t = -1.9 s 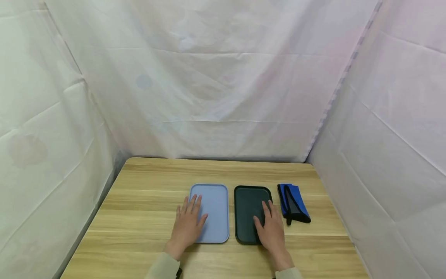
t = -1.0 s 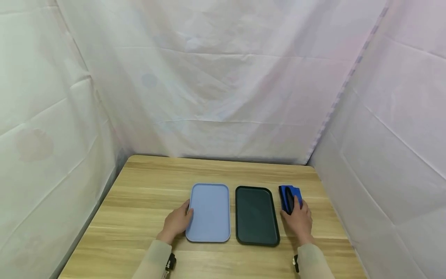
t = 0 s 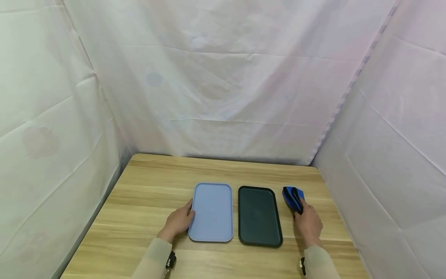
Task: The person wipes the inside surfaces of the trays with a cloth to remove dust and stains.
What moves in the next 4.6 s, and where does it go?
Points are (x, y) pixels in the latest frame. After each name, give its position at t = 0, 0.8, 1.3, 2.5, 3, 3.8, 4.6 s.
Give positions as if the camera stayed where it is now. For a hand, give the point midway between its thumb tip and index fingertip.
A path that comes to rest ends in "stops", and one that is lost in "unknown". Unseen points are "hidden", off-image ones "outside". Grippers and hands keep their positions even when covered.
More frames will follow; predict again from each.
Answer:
blue cloth with black trim: (295, 201) (288, 199) (269, 200) (230, 196) (224, 197) (222, 196) (217, 195)
right hand: (301, 207) (294, 203) (275, 204) (234, 199) (223, 200) (219, 199) (214, 197)

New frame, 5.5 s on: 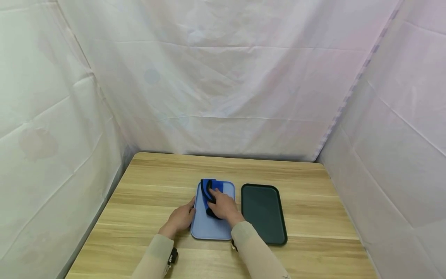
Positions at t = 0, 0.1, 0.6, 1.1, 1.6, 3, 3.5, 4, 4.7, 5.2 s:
blue cloth with black trim: (213, 196) (212, 196) (209, 197) (207, 198) (206, 201) (205, 207) (205, 208) (205, 209) stops
right hand: (208, 196) (207, 197) (204, 198) (203, 200) (201, 203) (200, 212) (199, 214) (199, 215) (201, 217) (204, 218)

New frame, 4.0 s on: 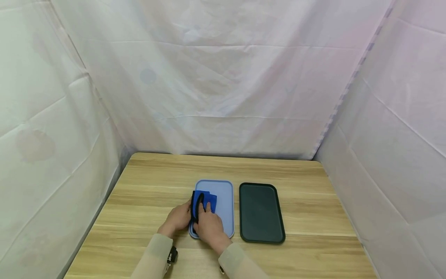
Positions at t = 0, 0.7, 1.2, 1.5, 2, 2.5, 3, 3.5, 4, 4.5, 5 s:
blue cloth with black trim: (203, 208) (204, 209) (206, 210) (208, 210) (213, 211) (217, 211) (220, 211) (221, 209) (221, 207) (221, 203) (221, 199)
right hand: (197, 215) (199, 217) (202, 217) (205, 218) (210, 218) (214, 219) (217, 219) unknown

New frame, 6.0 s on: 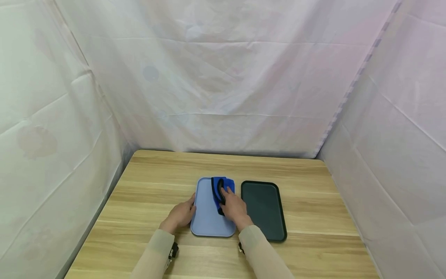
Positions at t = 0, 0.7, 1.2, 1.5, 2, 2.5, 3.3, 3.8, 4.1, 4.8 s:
blue cloth with black trim: (223, 194) (219, 194) (216, 193) (215, 194) (213, 194) (211, 194) (206, 195) (206, 197) (205, 199) (205, 203)
right hand: (220, 198) (215, 198) (211, 197) (211, 196) (210, 199) (205, 198) (201, 201) (200, 203) (200, 205) (199, 210)

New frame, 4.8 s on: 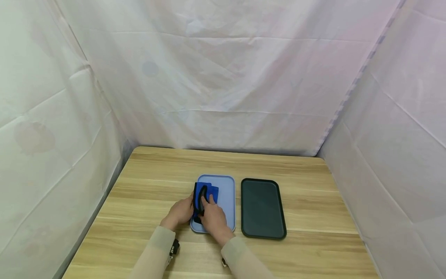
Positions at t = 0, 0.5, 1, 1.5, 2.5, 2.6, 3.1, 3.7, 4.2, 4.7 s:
blue cloth with black trim: (205, 201) (205, 203) (205, 205) (206, 208) (213, 210) (214, 210) (217, 209) (220, 209) stops
right hand: (199, 207) (199, 210) (199, 212) (203, 216) (214, 218) (215, 218) (219, 218) (220, 217) (220, 216) (221, 212)

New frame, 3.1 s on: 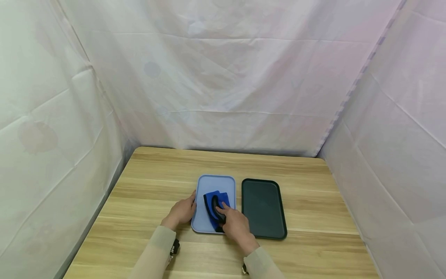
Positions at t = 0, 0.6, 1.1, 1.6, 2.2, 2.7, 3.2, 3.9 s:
blue cloth with black trim: (217, 209) (221, 209) (223, 208) (223, 206) (223, 201) (223, 197) (223, 194) (223, 192)
right hand: (220, 218) (221, 217) (221, 216) (221, 212) (222, 207) (222, 203) (222, 199) (222, 198)

